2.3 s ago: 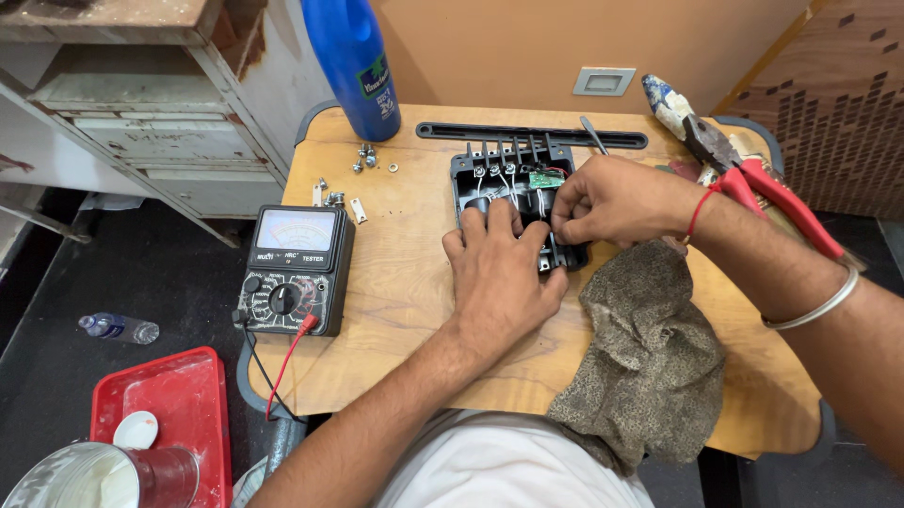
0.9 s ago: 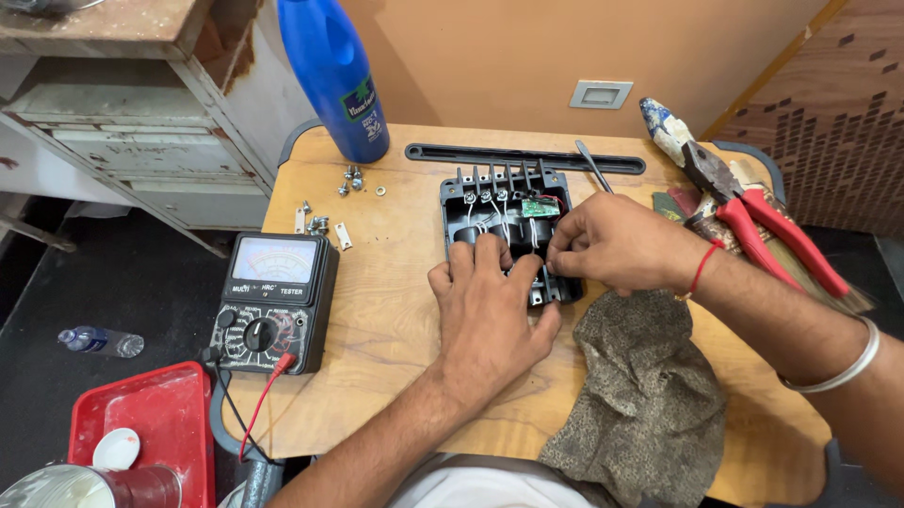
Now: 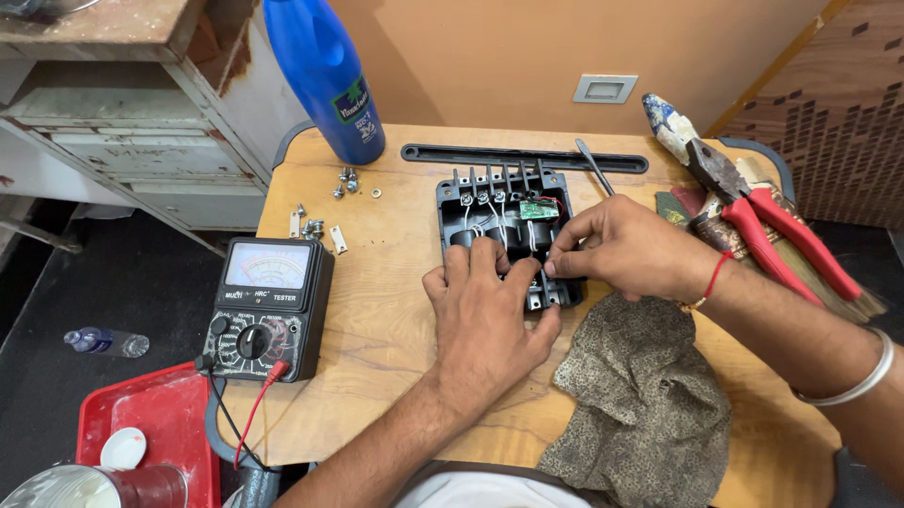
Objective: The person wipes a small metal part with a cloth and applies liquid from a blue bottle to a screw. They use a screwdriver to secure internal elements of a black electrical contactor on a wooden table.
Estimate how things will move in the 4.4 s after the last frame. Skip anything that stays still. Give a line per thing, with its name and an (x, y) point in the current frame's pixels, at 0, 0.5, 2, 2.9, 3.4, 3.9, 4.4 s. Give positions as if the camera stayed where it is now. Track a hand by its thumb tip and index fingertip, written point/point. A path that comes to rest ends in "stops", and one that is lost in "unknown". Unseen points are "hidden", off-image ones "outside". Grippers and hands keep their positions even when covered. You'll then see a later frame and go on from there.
amber-handled screwdriver: (596, 168) (596, 168) (596, 168) (624, 230) (834, 244) (716, 286) (653, 333)
right hand: (547, 264)/(552, 275) (552, 273)/(551, 267) (551, 276)/(554, 274) (647, 254)/(678, 239) (834, 151)/outside (707, 142)/(769, 41) (676, 170)/(719, 94)

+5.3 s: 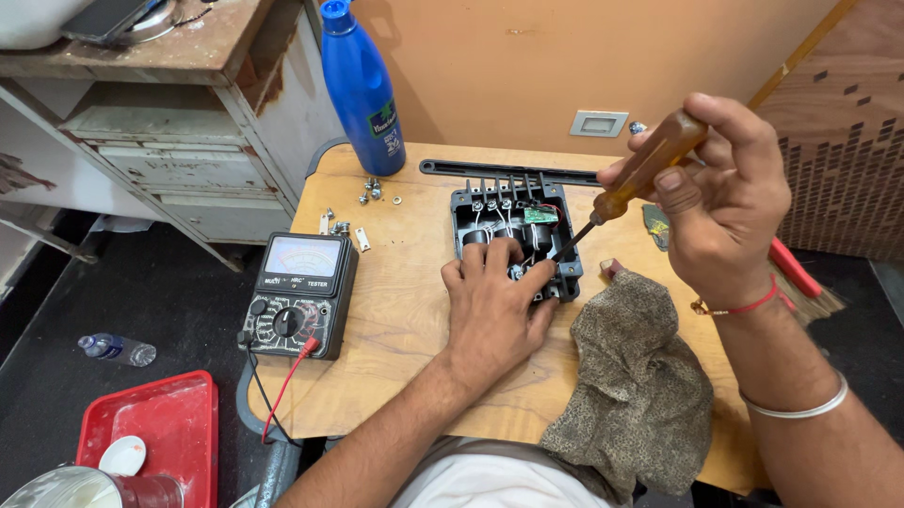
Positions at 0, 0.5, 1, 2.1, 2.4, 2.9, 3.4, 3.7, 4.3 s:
amber-handled screwdriver: (617, 198) (633, 187) (625, 189) (581, 201) (591, 202) (583, 213) (594, 211) (590, 198) (580, 200)
right hand: (659, 170)/(692, 98) (685, 143)/(719, 83) (671, 143)/(699, 82) (584, 173)/(635, 102) (574, 170)/(621, 109) (580, 176)/(587, 130) (580, 137)/(605, 111) (582, 140)/(583, 86) (574, 153)/(589, 100)

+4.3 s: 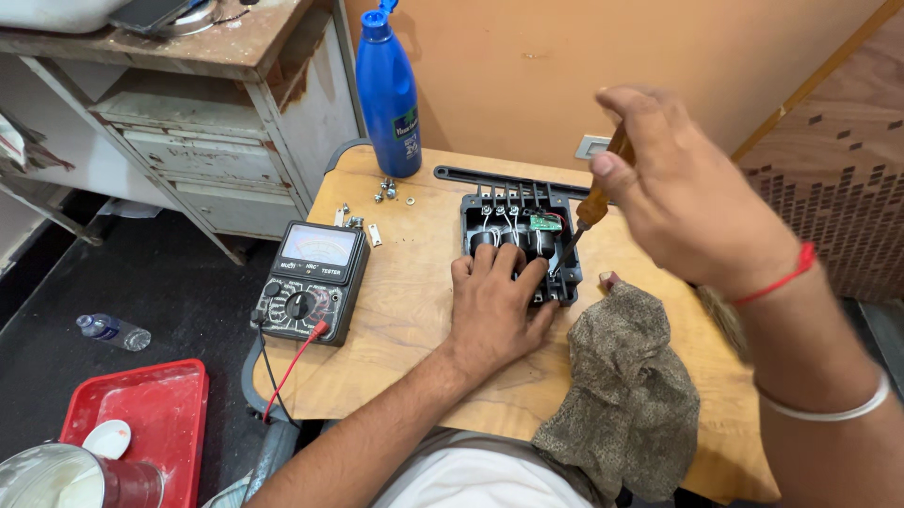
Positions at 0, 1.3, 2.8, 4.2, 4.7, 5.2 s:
right hand: (592, 162)/(609, 115) (569, 168)/(580, 120) (585, 185)/(590, 133) (585, 179)/(586, 120) (582, 172)/(606, 137) (584, 173)/(597, 134)

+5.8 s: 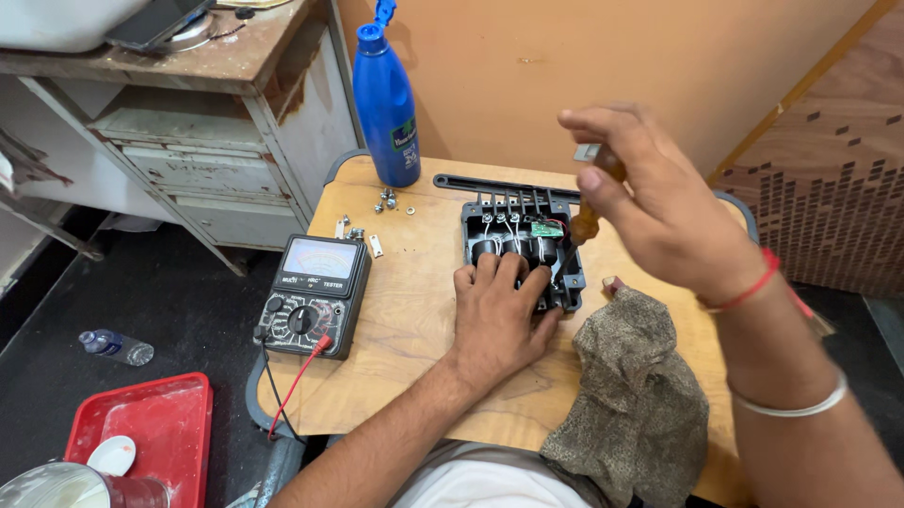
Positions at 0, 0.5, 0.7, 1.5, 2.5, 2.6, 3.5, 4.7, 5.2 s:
amber-handled screwdriver: (585, 222) (588, 225) (589, 221) (582, 214) (561, 233) (567, 240) (585, 208) (634, 255) (634, 255)
left hand: (556, 315)/(547, 272) (557, 317)/(547, 273) (558, 316)/(548, 274) (557, 319)/(546, 280) (557, 314)/(547, 279) (552, 310)/(542, 279) (476, 253)/(470, 228) (532, 366)/(532, 349) (539, 363)/(541, 345)
right hand: (570, 175)/(574, 128) (574, 185)/(580, 156) (579, 184)/(595, 150) (562, 134)/(585, 174) (564, 123)/(567, 194) (614, 112)/(591, 182) (584, 219)/(597, 201) (564, 361)/(555, 345) (566, 358)/(559, 332)

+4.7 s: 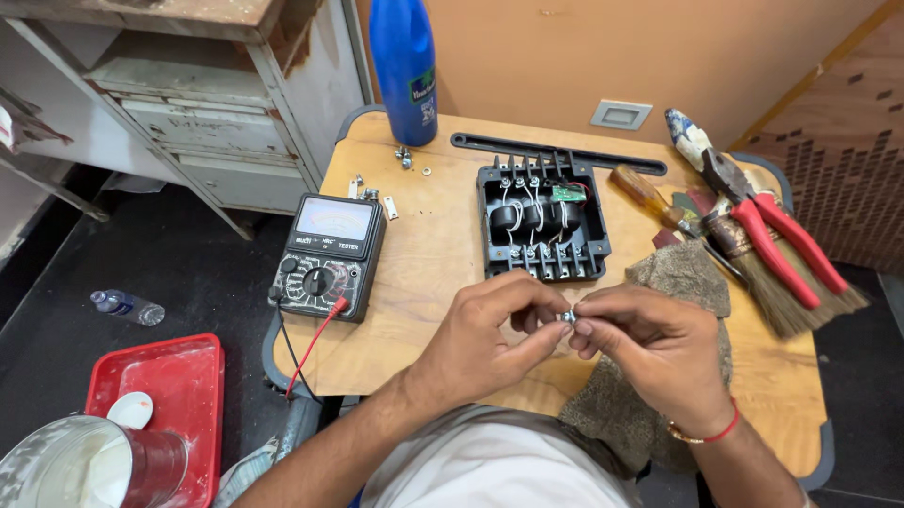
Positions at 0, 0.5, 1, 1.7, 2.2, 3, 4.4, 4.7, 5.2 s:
small silver screw with washer: (569, 317) (573, 317) (568, 314) (569, 314) (570, 321) (504, 270) (517, 288) stops
blue plastic oil bottle: (404, 71) (404, 71) (404, 71) (404, 71) (404, 71) (404, 71) (621, 239) (616, 236) (615, 231)
left hand: (559, 331)/(559, 314) (565, 328)/(566, 310) (564, 331)/(572, 298) (561, 323)/(562, 303) (559, 327)/(561, 307) (493, 278)/(496, 272) (513, 303)/(525, 282) (509, 297)/(522, 280) (510, 294)/(523, 279)
right hand: (590, 326)/(581, 311) (589, 324)/(582, 298) (586, 320)/(587, 299) (586, 325)/(579, 300) (582, 327)/(574, 311) (521, 195)/(529, 181) (609, 288)/(549, 219) (626, 281)/(534, 233) (622, 272)/(511, 227)

